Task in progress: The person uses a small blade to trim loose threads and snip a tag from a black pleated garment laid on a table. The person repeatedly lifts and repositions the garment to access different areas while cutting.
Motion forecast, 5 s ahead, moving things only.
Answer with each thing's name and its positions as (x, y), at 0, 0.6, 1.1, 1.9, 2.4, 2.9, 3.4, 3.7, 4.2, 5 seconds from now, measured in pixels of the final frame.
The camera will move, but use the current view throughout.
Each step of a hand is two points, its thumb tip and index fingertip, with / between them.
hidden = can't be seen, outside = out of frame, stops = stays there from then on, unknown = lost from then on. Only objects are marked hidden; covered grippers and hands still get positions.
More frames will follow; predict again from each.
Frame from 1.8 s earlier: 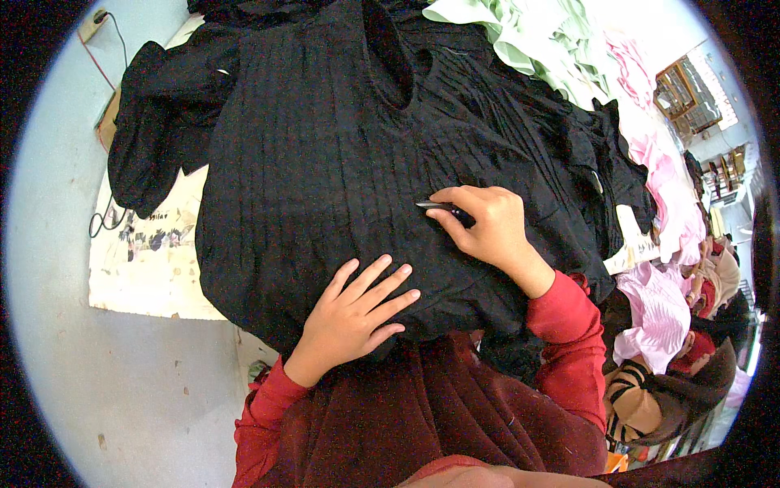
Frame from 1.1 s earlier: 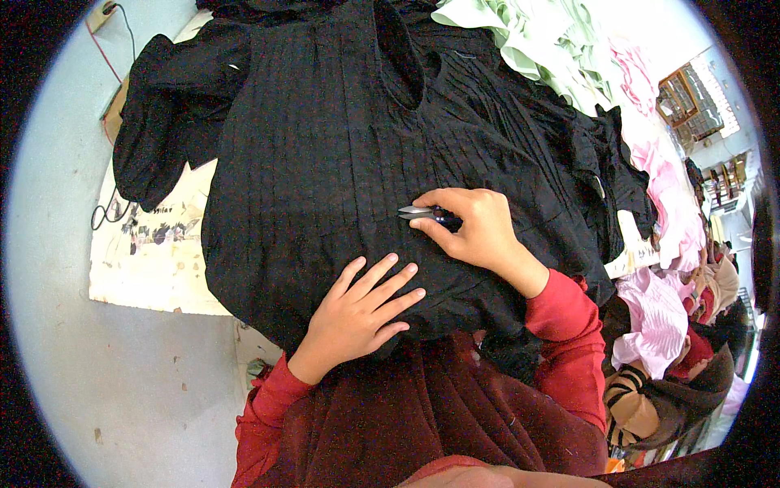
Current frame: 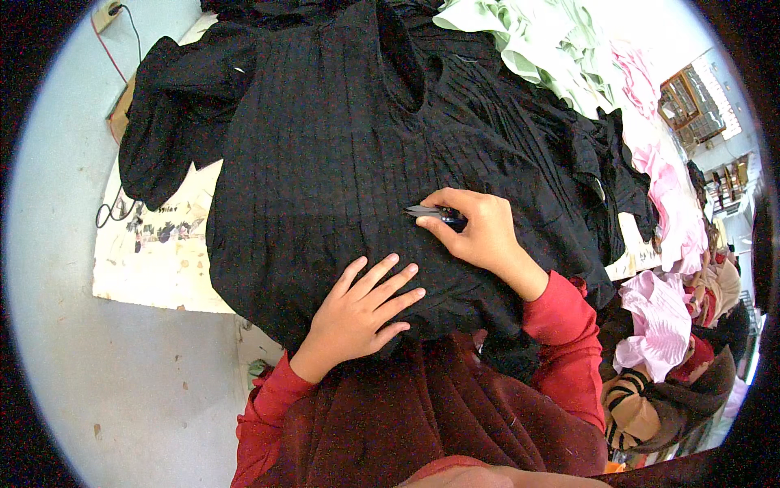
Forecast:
black pleated garment: (344, 189) (344, 189) (340, 197) (331, 207) stops
blue-handled thread snips: (435, 213) (419, 216) (436, 206) (379, 230) (378, 229) (373, 231) (379, 225) (387, 218) (345, 233) (347, 233)
left hand: (405, 326)/(422, 290) (405, 325)/(421, 289) (397, 320)/(399, 289) (366, 293)/(359, 270) (368, 294)/(361, 270) (367, 294)/(360, 272) (365, 294)/(359, 273) (345, 294)/(338, 275) stops
right hand: (422, 219)/(426, 207) (407, 221)/(410, 210) (418, 218)/(426, 192) (365, 241)/(368, 221) (365, 237)/(371, 225) (362, 238)/(366, 224) (362, 234)/(368, 211) (368, 233)/(371, 207) (334, 240)/(338, 225) (338, 240)/(341, 227)

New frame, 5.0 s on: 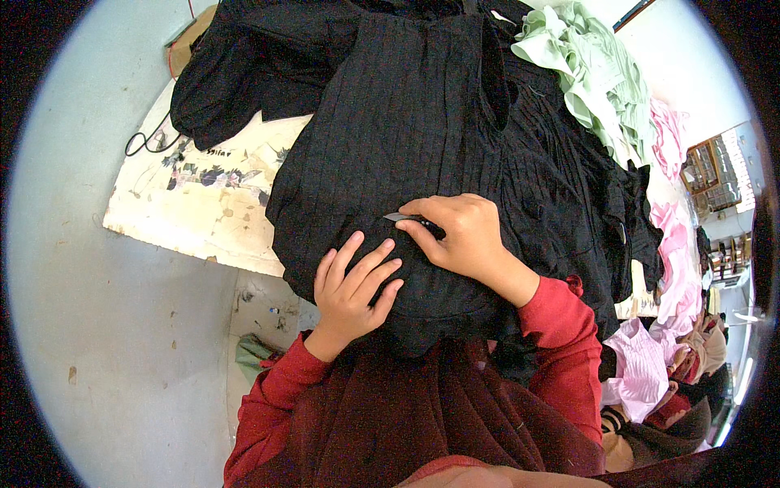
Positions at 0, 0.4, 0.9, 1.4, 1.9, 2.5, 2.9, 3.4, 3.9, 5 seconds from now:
black pleated garment: (394, 195) (393, 195) (393, 195) (402, 200) (414, 204) (416, 199) (419, 200) (420, 199) (433, 203) (493, 161)
blue-handled thread snips: (413, 221) (418, 217) (406, 217) (449, 192) (438, 236) (437, 232) (432, 240) (439, 242) (496, 131) (720, 154)
right hand: (403, 226)/(408, 213) (405, 224)/(410, 208) (392, 222)/(397, 209) (426, 197)/(436, 173) (414, 248)/(421, 220) (413, 236)/(419, 218) (413, 248)/(420, 224) (420, 246)/(427, 230) (463, 122)/(485, 98) (710, 148)/(703, 131)

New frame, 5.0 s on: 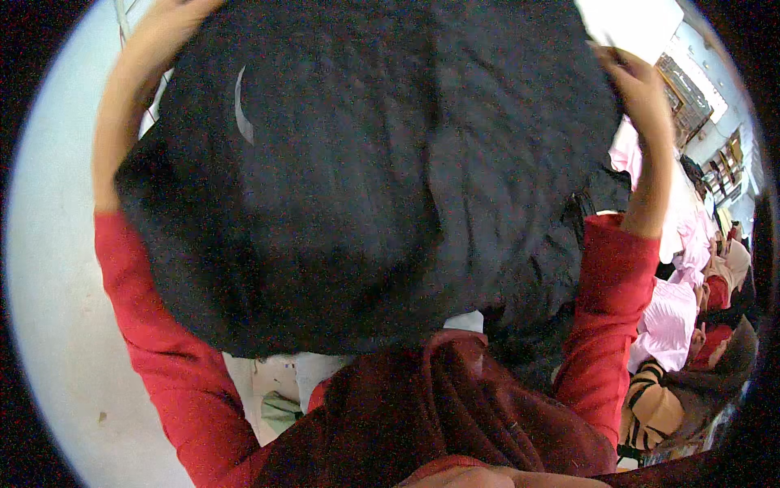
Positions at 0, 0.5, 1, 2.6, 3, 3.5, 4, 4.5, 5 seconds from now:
black pleated garment: (372, 171) (390, 212) (398, 216) (397, 224) (401, 217) (411, 242) (404, 247) (410, 245) (407, 237)
blue-handled thread snips: (613, 55) (461, 252) (483, 259) (474, 246) (527, 225) (522, 277) (456, 290) (457, 291) (457, 213)
left hand: outside/(210, 11) (348, 292)/(354, 242) (365, 298)/(362, 252) (424, 314)/(426, 279) (430, 334)/(433, 309) (396, 376)/(415, 340) (378, 190)/(372, 183) (375, 145)/(360, 130) (337, 132)/(335, 135)
right hand: (596, 56)/(589, 46) (442, 260)/(454, 215) (462, 260)/(481, 223) (461, 246)/(466, 238) (507, 219)/(529, 191) (494, 273)/(499, 241) (445, 286)/(445, 268) (446, 284)/(447, 270) (426, 222)/(424, 204)

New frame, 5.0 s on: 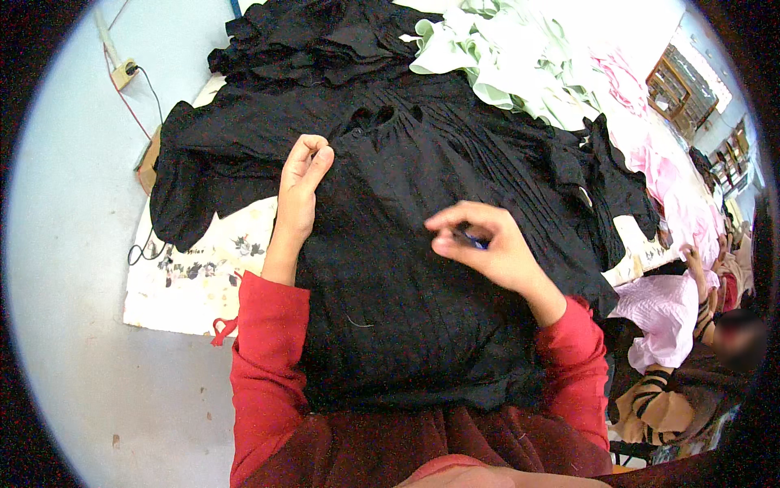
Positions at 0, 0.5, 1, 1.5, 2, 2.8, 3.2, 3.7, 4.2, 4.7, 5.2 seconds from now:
black pleated garment: (412, 262) (395, 257) (396, 256) (396, 256) (390, 250) (391, 254) (397, 254) (418, 185) (391, 232) (400, 222) (376, 207)
blue-handled thread snips: (467, 238) (424, 167) (406, 151) (410, 153) (425, 135) (408, 184) (457, 129) (450, 166) (443, 197) (451, 209) (401, 169)
left hand: (330, 150)/(327, 152) (336, 154)/(340, 155) (343, 159)/(351, 155) (346, 162)/(353, 156) (319, 145)/(316, 136) (310, 149)/(328, 145) (304, 149)/(323, 145) (325, 9)/outside (277, 198)/(289, 157) (376, 200)/(390, 193) (357, 192)/(361, 191)
right hand: (433, 250)/(430, 228) (400, 179)/(403, 150) (387, 159)/(397, 139) (391, 156)/(398, 137) (393, 141)/(399, 145) (382, 187)/(381, 157) (417, 129)/(410, 111) outside (439, 198)/(433, 189) (430, 204)/(431, 197) (374, 179)/(381, 163)

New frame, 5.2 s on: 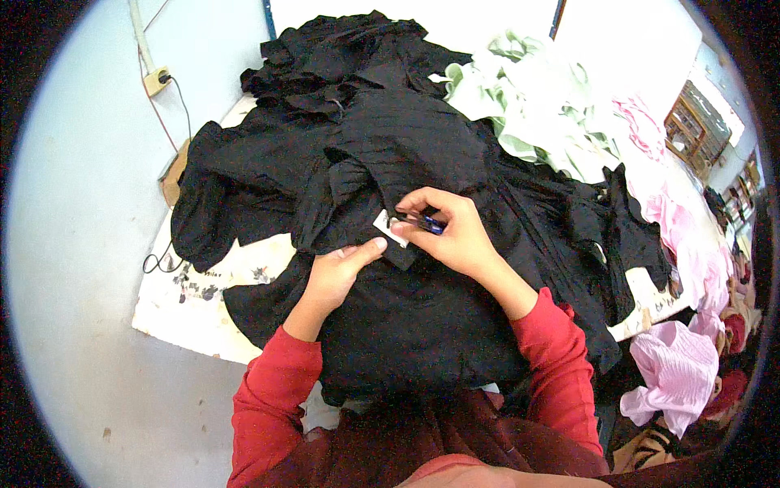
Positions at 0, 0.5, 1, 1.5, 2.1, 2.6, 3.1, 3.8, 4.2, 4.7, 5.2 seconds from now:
blue-handled thread snips: (423, 222) (402, 261) (429, 250) (429, 224) (432, 218) (437, 228) (443, 223) (421, 258) (419, 259) (416, 255) (411, 254)
left hand: (378, 240)/(382, 238) (387, 266)/(392, 265) (389, 255)/(388, 251) (383, 240)/(382, 239) (400, 268)/(390, 237) (396, 266)/(391, 241) (392, 261)/(392, 239) (390, 259)/(392, 243) stops
right hand: (396, 230)/(404, 214) (398, 254)/(383, 235) (408, 252)/(397, 230) (396, 241)/(401, 209) (398, 229)/(415, 220) (394, 231)/(415, 226) (413, 241)/(422, 196) (415, 265)/(416, 247) stops

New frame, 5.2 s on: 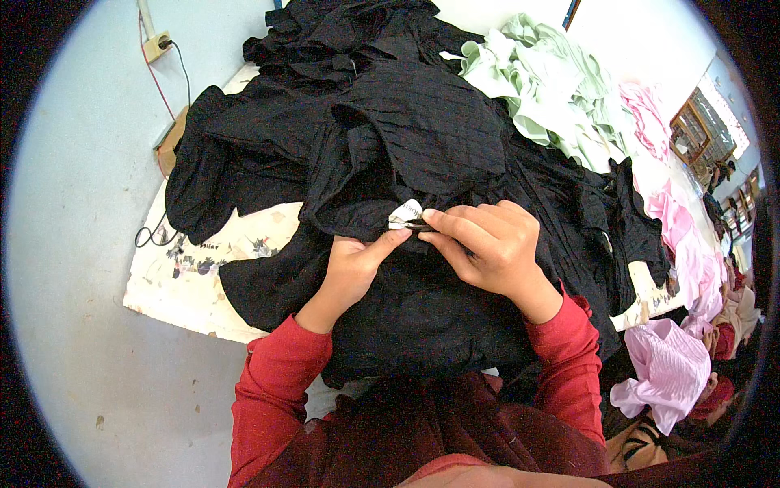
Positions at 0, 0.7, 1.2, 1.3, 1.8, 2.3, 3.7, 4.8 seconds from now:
blue-handled thread snips: (429, 227) (432, 235) (453, 230) (451, 257) (463, 285) (450, 213) (439, 218) (444, 204)
left hand: (403, 234)/(408, 218) (400, 233)/(404, 215) (405, 234)/(407, 212) (407, 235)/(409, 213) (401, 222)/(396, 203) (406, 228)/(407, 212) (408, 230)/(367, 191) (404, 230)/(390, 197)
right hand: (429, 235)/(432, 219) (415, 241)/(426, 226) (425, 243)/(427, 211) (422, 246)/(418, 213) (448, 294)/(446, 282) (415, 223)/(421, 217) (408, 224)/(415, 206) (415, 202)/(412, 209)

